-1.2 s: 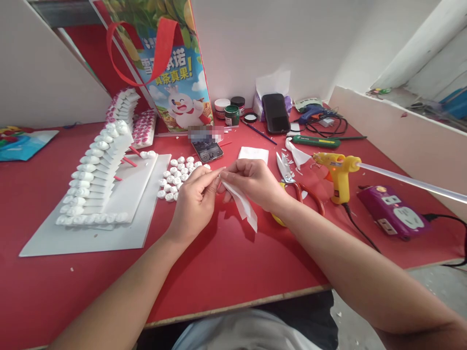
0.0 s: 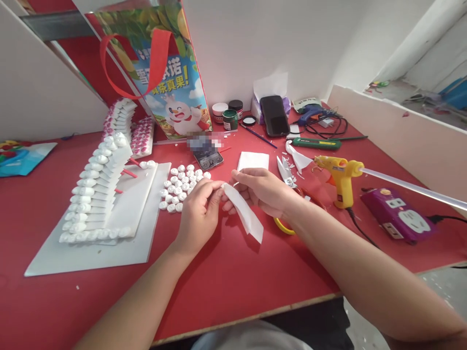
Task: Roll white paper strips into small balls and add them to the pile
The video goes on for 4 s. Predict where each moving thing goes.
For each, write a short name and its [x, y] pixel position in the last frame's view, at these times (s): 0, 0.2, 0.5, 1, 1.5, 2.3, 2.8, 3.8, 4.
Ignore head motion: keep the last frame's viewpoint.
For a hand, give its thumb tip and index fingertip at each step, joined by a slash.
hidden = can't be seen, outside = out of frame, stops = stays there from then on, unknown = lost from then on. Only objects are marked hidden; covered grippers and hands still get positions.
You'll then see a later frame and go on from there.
white tissue paper strip: [244, 210] [247, 213] [244, 202] [242, 203] [251, 208] [247, 206] [245, 206] [238, 204] [233, 202]
right hand: [231, 173]/[232, 183] [230, 179]/[235, 185] [226, 176]/[233, 184] [228, 182]/[227, 187] [227, 188]/[234, 188] [223, 187]/[231, 187] [225, 183]/[231, 188] [231, 186]/[233, 193] [229, 188]/[231, 195]

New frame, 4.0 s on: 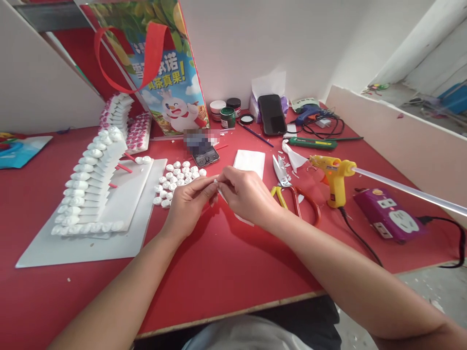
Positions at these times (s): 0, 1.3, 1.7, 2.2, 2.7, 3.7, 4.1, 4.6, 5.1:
white tissue paper strip: [225, 198] [228, 200] [230, 202] [237, 206] [239, 209] [230, 208] [233, 208] [230, 207] [231, 205]
left hand: [216, 185]/[223, 181] [214, 181]/[216, 180] [213, 180]/[215, 180] [218, 184]/[215, 177] [218, 185]/[215, 180] [215, 182]/[220, 178] [217, 186]/[225, 176] [216, 184]/[223, 180] [219, 184]/[221, 180]
right hand: [221, 184]/[224, 191] [215, 182]/[224, 189] [209, 177]/[222, 182] [218, 183]/[218, 186] [219, 184]/[215, 186] [216, 183]/[220, 191] [219, 181]/[223, 190] [216, 183]/[220, 191] [222, 185]/[221, 190]

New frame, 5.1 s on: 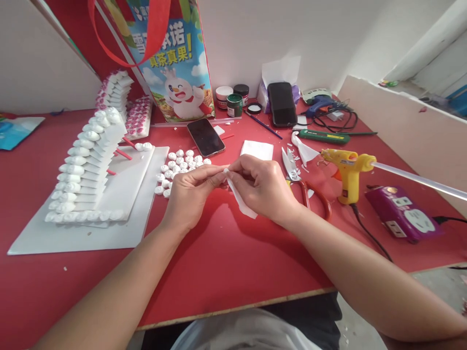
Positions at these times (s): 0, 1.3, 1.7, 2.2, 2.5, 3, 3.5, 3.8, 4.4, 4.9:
white tissue paper strip: [240, 197] [239, 198] [240, 199] [245, 192] [245, 192] [241, 198] [243, 195] [241, 194] [241, 185] [237, 187]
left hand: [228, 174]/[230, 170] [221, 174]/[231, 167] [224, 172]/[229, 170] [218, 170]/[224, 170] [221, 169]/[224, 169] [224, 170]/[226, 168] [225, 174]/[232, 170] [221, 171]/[231, 168] [218, 168]/[225, 163] [223, 170]/[228, 166]
right hand: [232, 175]/[230, 181] [225, 170]/[232, 178] [225, 175]/[231, 181] [228, 156]/[219, 177] [218, 167]/[225, 183] [226, 173]/[233, 183] [229, 171]/[232, 183] [223, 162]/[231, 178] [221, 166]/[218, 179] [223, 171]/[234, 180]

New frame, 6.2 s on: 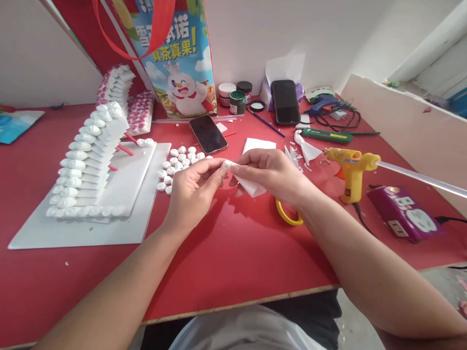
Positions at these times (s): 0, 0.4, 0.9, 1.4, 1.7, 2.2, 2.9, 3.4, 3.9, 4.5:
white tissue paper strip: [246, 181] [237, 185] [241, 185] [241, 175] [237, 172] [228, 162] [231, 164] [229, 162] [237, 161] [239, 168]
left hand: [230, 169]/[230, 165] [230, 168]/[237, 160] [232, 169]/[240, 161] [225, 164]/[231, 159] [226, 163]/[228, 156] [226, 166]/[227, 155] [226, 168]/[234, 156] [227, 168]/[230, 157] [227, 171]/[236, 158] [226, 166]/[230, 165]
right hand: [226, 167]/[235, 176] [227, 166]/[237, 177] [231, 168]/[235, 178] [232, 157]/[225, 169] [229, 155]/[224, 170] [228, 165]/[233, 183] [231, 166]/[231, 183] [228, 162]/[232, 178] [229, 162]/[234, 177] [238, 138]/[233, 174]

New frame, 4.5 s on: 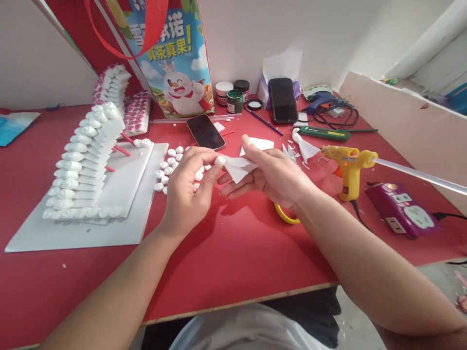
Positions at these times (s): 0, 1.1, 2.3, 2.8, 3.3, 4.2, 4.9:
white tissue paper strip: [236, 167] [225, 162] [235, 168] [226, 164] [224, 159] [233, 166] [224, 164]
left hand: [223, 165]/[228, 164] [227, 166]/[229, 164] [224, 165]/[231, 158] [222, 162]/[226, 156] [226, 167]/[231, 155] [225, 165]/[230, 160] [225, 166]/[229, 159]
right hand: [235, 137]/[230, 173] [231, 163]/[237, 180] [237, 140]/[230, 169] [224, 165]/[226, 172] [223, 162]/[231, 177] [240, 136]/[234, 164] [226, 164]/[226, 174]

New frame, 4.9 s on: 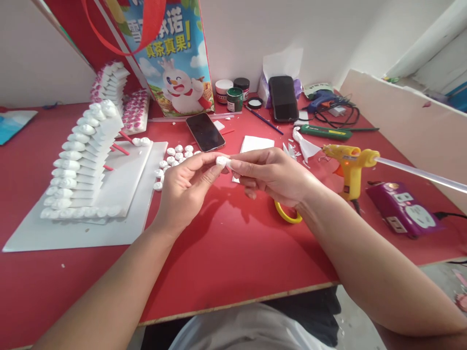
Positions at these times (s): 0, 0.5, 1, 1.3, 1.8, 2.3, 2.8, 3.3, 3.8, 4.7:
left hand: [225, 164]/[229, 158] [226, 165]/[227, 154] [226, 168]/[224, 159] [227, 168]/[225, 160] [229, 170]/[225, 164] [227, 170]/[223, 164] [229, 171]/[228, 166] [230, 174]/[228, 168] [234, 173]/[225, 170] [222, 170]/[217, 161]
right hand: [226, 163]/[227, 173] [232, 164]/[234, 175] [234, 167]/[236, 178] [233, 166]/[232, 178] [234, 150]/[235, 174] [228, 158]/[232, 175] [227, 165]/[232, 174] [229, 173]/[237, 177] [232, 173]/[233, 178] [234, 176]/[225, 174]

